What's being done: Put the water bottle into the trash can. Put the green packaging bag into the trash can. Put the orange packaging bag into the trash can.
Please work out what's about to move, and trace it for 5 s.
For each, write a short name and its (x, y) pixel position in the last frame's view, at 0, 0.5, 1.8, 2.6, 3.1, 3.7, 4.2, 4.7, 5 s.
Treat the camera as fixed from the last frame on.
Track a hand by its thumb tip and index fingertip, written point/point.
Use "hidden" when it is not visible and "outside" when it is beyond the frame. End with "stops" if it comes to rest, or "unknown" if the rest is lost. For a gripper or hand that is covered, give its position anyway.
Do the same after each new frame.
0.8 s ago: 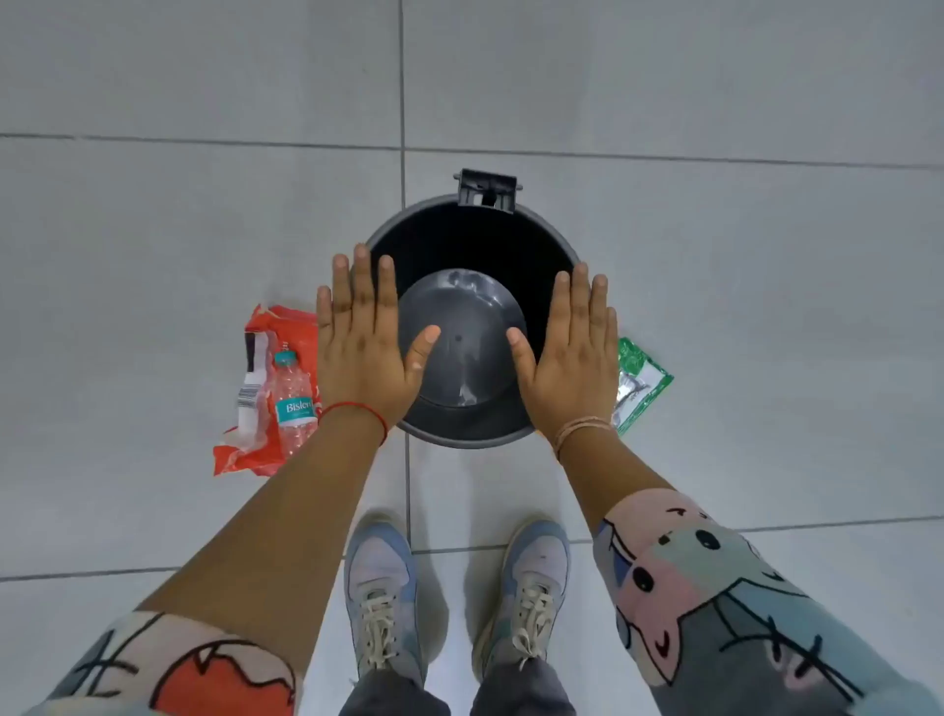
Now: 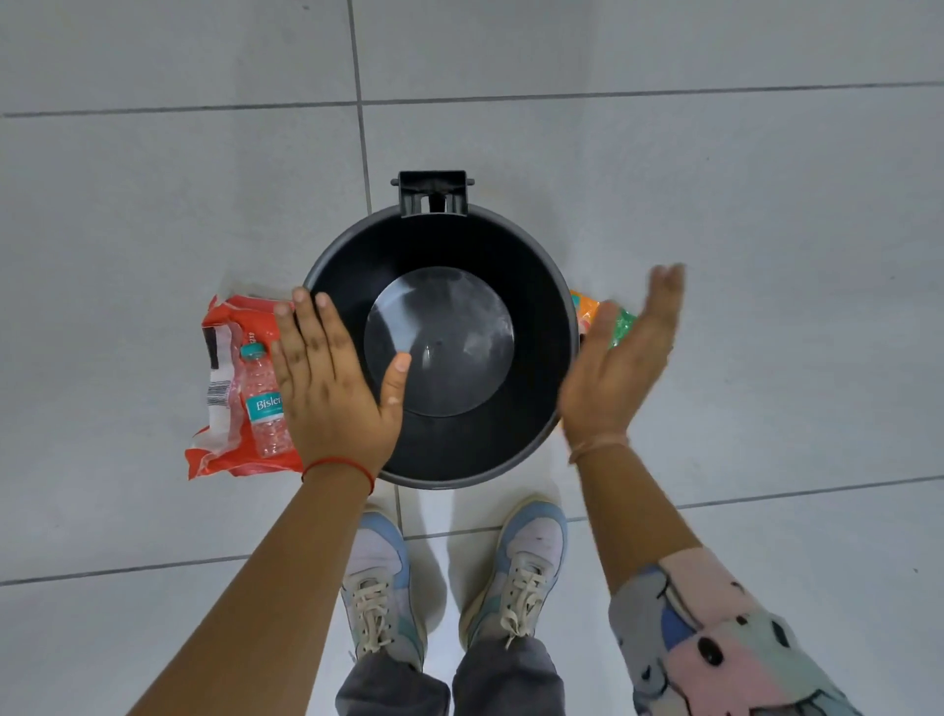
clear water bottle with teal label: hidden (577, 346) (451, 366) (451, 366) (451, 366) (451, 366) (451, 366) hidden hidden
green packaging bag: (622, 325) (622, 325) (622, 325) (638, 351) (462, 321) (408, 336) stops
orange snack bag: (587, 313) (587, 313) (587, 313) (587, 313) (587, 313) (587, 313) (602, 318) (456, 322) (453, 346)
left hand: (398, 341)/(315, 298) (403, 340)/(320, 293) (405, 333)/(332, 284) (404, 331)/(329, 283) (376, 326)/(323, 281) (387, 329)/(328, 281) (382, 332)/(326, 282) (370, 330)/(323, 278) (374, 334)/(325, 279)
right hand: (618, 299)/(666, 271) (568, 362)/(583, 357) (637, 261)/(661, 239) (613, 356)/(608, 366) (449, 362)/(438, 352) unknown

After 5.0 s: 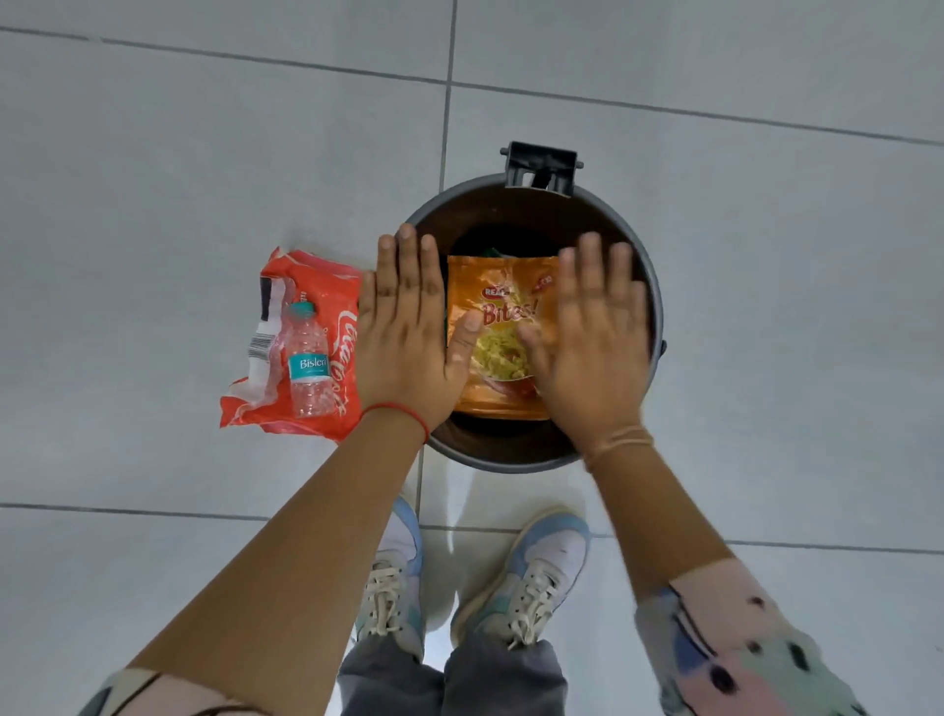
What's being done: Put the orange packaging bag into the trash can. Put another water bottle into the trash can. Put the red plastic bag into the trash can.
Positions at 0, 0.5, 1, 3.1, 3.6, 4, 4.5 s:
clear water bottle with teal label: (308, 360) (308, 360) (304, 339) (472, 289) (472, 289) (472, 289) hidden
red Coca-Cola plastic bag: (295, 345) (295, 345) (295, 345) (236, 332) (474, 326) (495, 323) (506, 321)
left hand: (468, 294)/(415, 235) (417, 286)/(370, 228) (337, 365)/(307, 321) (414, 379)/(376, 373) (495, 354)/(484, 287) (525, 354)/(493, 304) (554, 295)/(525, 232)
right hand: (521, 313)/(572, 247) (555, 306)/(628, 246) (560, 304)/(630, 246) (615, 282)/(629, 249) (632, 284)/(633, 243) (629, 286)/(634, 245) (579, 298)/(627, 232)

